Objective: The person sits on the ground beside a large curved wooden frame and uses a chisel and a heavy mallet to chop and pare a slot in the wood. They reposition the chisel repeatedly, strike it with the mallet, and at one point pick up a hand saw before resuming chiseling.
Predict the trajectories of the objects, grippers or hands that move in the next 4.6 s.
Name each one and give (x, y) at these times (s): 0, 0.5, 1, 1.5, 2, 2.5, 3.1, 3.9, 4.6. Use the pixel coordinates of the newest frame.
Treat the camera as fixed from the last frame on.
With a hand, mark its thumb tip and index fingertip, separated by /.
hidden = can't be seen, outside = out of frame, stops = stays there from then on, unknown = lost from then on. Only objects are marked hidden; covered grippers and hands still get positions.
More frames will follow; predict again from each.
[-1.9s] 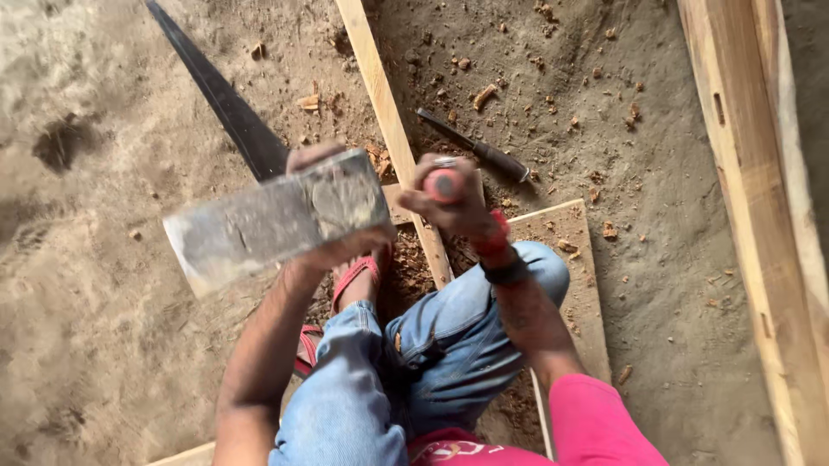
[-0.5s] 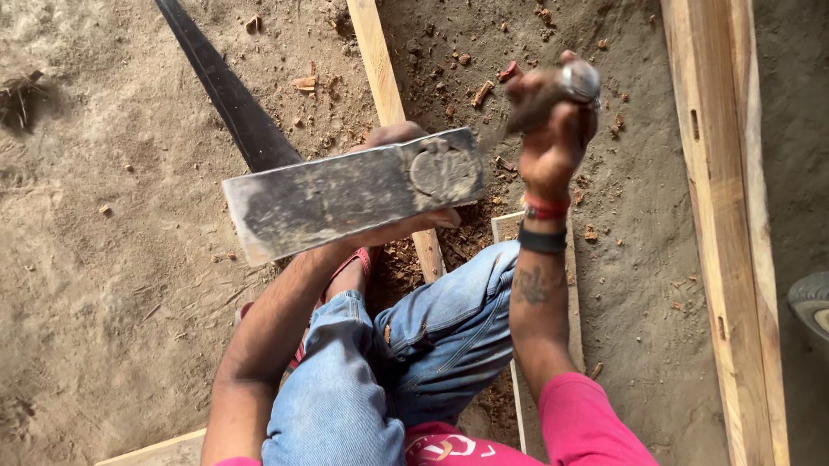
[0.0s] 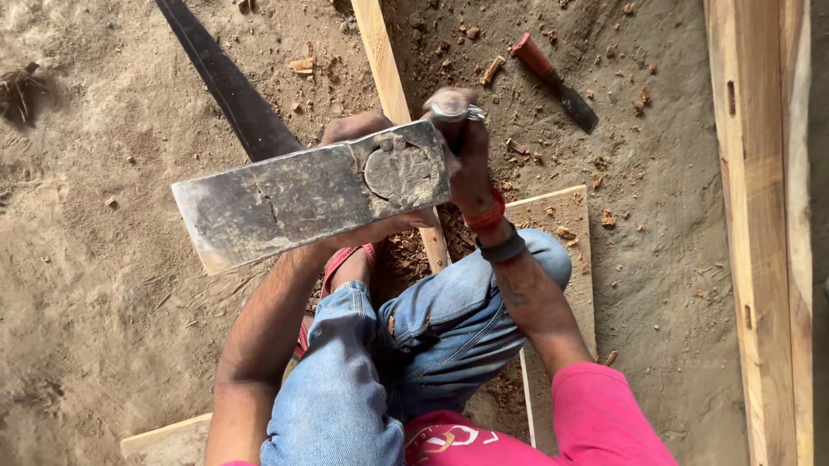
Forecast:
steel-headed adze used as a mallet: (313, 197) (296, 202) (300, 204) (297, 213) (295, 216) (288, 215) (283, 210) (286, 208) (334, 200)
dark-handled narrow chisel with metal cap: (449, 116) (463, 150) (457, 152) (453, 154) (455, 160) (455, 156) (443, 157) (443, 165) hidden
left hand: (430, 210)/(393, 131) (410, 196)/(370, 127) (407, 194)/(369, 127) (402, 195)/(369, 131) (398, 196)/(367, 131) (390, 189)/(362, 128) (385, 187)/(361, 128) (390, 188)/(374, 132) (408, 267)/(400, 213)
right hand: (427, 125)/(435, 104) (423, 158)/(440, 132) (421, 156)/(434, 145) (414, 159)/(429, 151) (413, 165)/(429, 154) (414, 164)/(431, 155) (404, 165)/(418, 161) (406, 180)/(441, 150) (391, 217)/(399, 175)

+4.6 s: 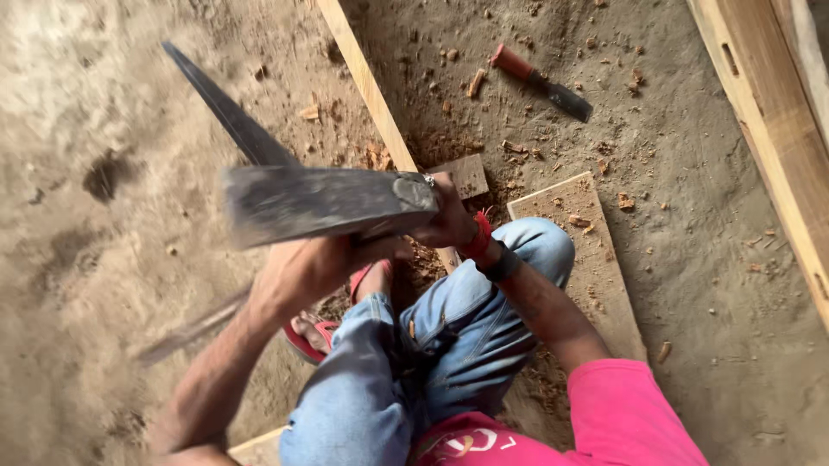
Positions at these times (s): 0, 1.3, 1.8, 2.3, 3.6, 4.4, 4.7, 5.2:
steel-headed adze used as a mallet: (326, 205) (137, 260) (260, 212) (319, 134) (242, 246) (258, 241) (409, 160) (396, 191)
dark-handled narrow chisel with metal cap: hidden (424, 204) (422, 202) hidden (484, 160) (467, 174) hidden hidden
left hand: (400, 256)/(388, 209) (379, 274)/(362, 237) (376, 240)/(363, 205) (400, 140)/(388, 116) (359, 233)/(327, 186) (365, 222)/(349, 184) (456, 209)/(447, 167) (446, 227)/(436, 191)
right hand: (399, 226)/(398, 186) (388, 217)/(401, 181) (392, 217)/(403, 196) (376, 144)/(384, 121) (470, 139)/(482, 143) (428, 167)/(445, 170) (423, 199)/(438, 159) (418, 215)/(425, 186)

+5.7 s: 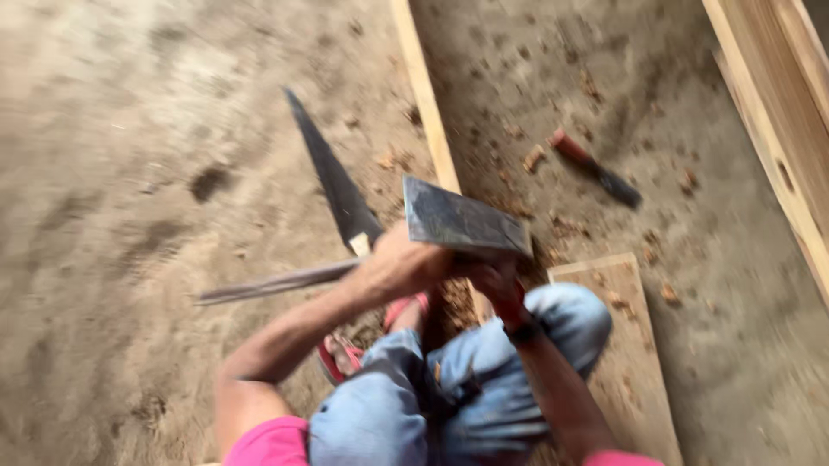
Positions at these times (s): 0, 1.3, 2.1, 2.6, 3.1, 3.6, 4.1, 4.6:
steel-headed adze used as a mallet: (460, 223) (440, 198) (365, 231) (349, 245) (324, 238) (316, 249) (315, 249) (365, 264)
dark-handled narrow chisel with metal cap: hidden hidden (503, 293) (480, 324) (575, 244) (516, 193) (536, 196) hidden
left hand: (478, 272)/(470, 245) (468, 251)/(463, 222) (456, 234)/(465, 229) (441, 236)/(446, 244) (403, 232)/(399, 221) (398, 242)/(386, 219) (400, 241)/(383, 214) (435, 247)/(410, 208)
right hand: (465, 256)/(472, 236) (467, 241)/(463, 237) (533, 341)/(527, 340) (482, 346)/(471, 337) (538, 264)/(558, 262) (499, 192)/(510, 177) (521, 188)/(526, 186) (513, 221)/(489, 222)

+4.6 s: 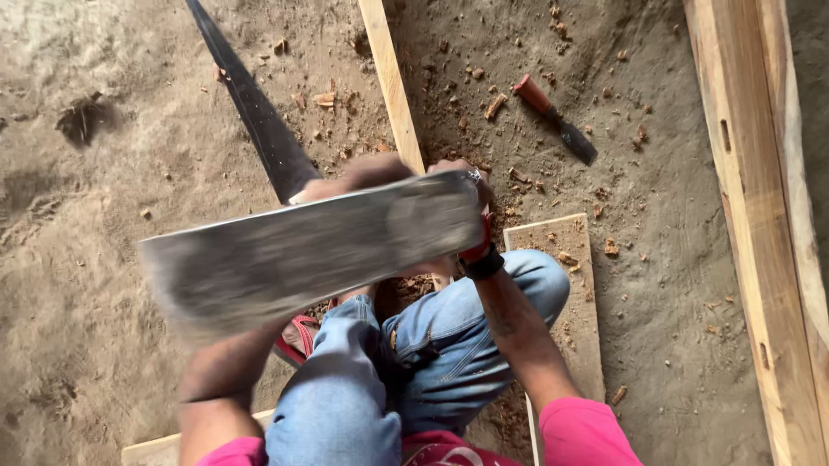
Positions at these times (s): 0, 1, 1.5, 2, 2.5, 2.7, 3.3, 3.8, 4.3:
steel-headed adze used as a mallet: (311, 249) (397, 203) (339, 185) (328, 200) (321, 195) (299, 204) (293, 215) (209, 201) (256, 252)
dark-handled narrow chisel with metal cap: hidden hidden hidden (434, 116) (406, 91) (424, 128) (414, 230) (369, 256) (392, 244)
left hand: (395, 227)/(364, 178) (427, 224)/(404, 172) (446, 210)/(400, 113) (422, 206)/(424, 155) (417, 216)/(396, 156) (413, 202)/(370, 138) (408, 205)/(356, 150) (313, 189)/(264, 135) (344, 230)/(302, 172)
right hand: (478, 189)/(452, 189) (415, 216)/(423, 193) (433, 193)/(440, 180) (396, 101)/(412, 104) (378, 86)/(395, 99) (402, 119)/(409, 122) (386, 253)/(377, 215) (329, 270)/(351, 264) (366, 237)/(376, 232)

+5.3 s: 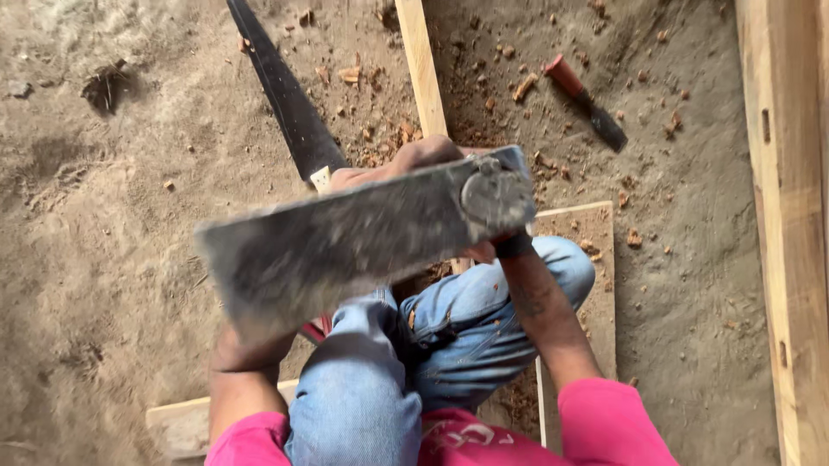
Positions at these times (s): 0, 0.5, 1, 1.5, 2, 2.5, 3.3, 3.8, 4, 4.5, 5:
steel-headed adze used as a mallet: (369, 236) (350, 243) (412, 207) (371, 190) (360, 182) (350, 204) (343, 209) (356, 224) (350, 236) (283, 216) (308, 216)
dark-handled narrow chisel with metal cap: hidden hidden hidden (456, 79) (436, 69) (513, 134) (443, 83) (442, 77) (448, 97) (500, 132) (447, 128)
left hand: (428, 223)/(415, 165) (457, 221)/(453, 164) (424, 217)/(430, 160) (471, 217)/(460, 147) (464, 208)/(425, 110) (463, 217)/(431, 154) (451, 212)/(420, 154) (447, 206)/(420, 168) (437, 210)/(412, 180) (383, 184)/(367, 175) (414, 174)/(396, 181)
right hand: (480, 169)/(460, 155) (456, 188)/(450, 148) (446, 218)/(428, 185) (424, 99)/(434, 102) (413, 68)/(422, 65) (464, 143)/(486, 107) (417, 89)/(425, 95) (420, 86)/(431, 85) (411, 104)/(424, 112) (471, 116)/(481, 116) (410, 129)/(421, 132)

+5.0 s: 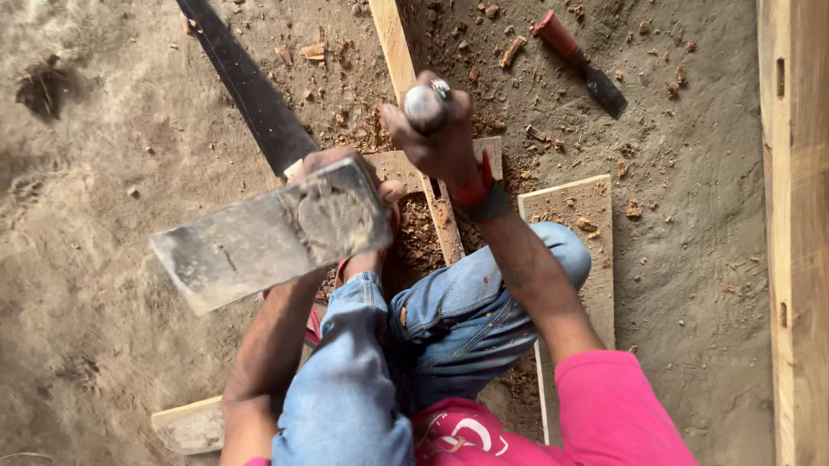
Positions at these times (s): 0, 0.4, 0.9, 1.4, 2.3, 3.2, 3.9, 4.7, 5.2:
steel-headed adze used as a mallet: (272, 233) (112, 39) (237, 80) (242, 42) outside (243, 121) (371, 18) (260, 86) (231, 122)
dark-handled narrow chisel with metal cap: (425, 110) (419, 101) (411, 91) (443, 174) (412, 65) (412, 60) (420, 69) (455, 85) (484, 125)
left hand: (387, 175)/(369, 182) (306, 72)/(289, 124) outside/(191, 8) (335, 110)/(313, 96) (309, 37)/(316, 33) outside (344, 91)/(351, 72) (374, 112)/(377, 79) (368, 119)/(358, 125)
right hand: (383, 114)/(396, 117) (388, 112)/(390, 108) (381, 106)/(390, 107) (384, 131)/(400, 131) (379, 62)/(388, 72) (377, 56)/(393, 76) (369, 52)/(386, 54) (425, 24)/(428, 34) (446, 124)/(463, 122)

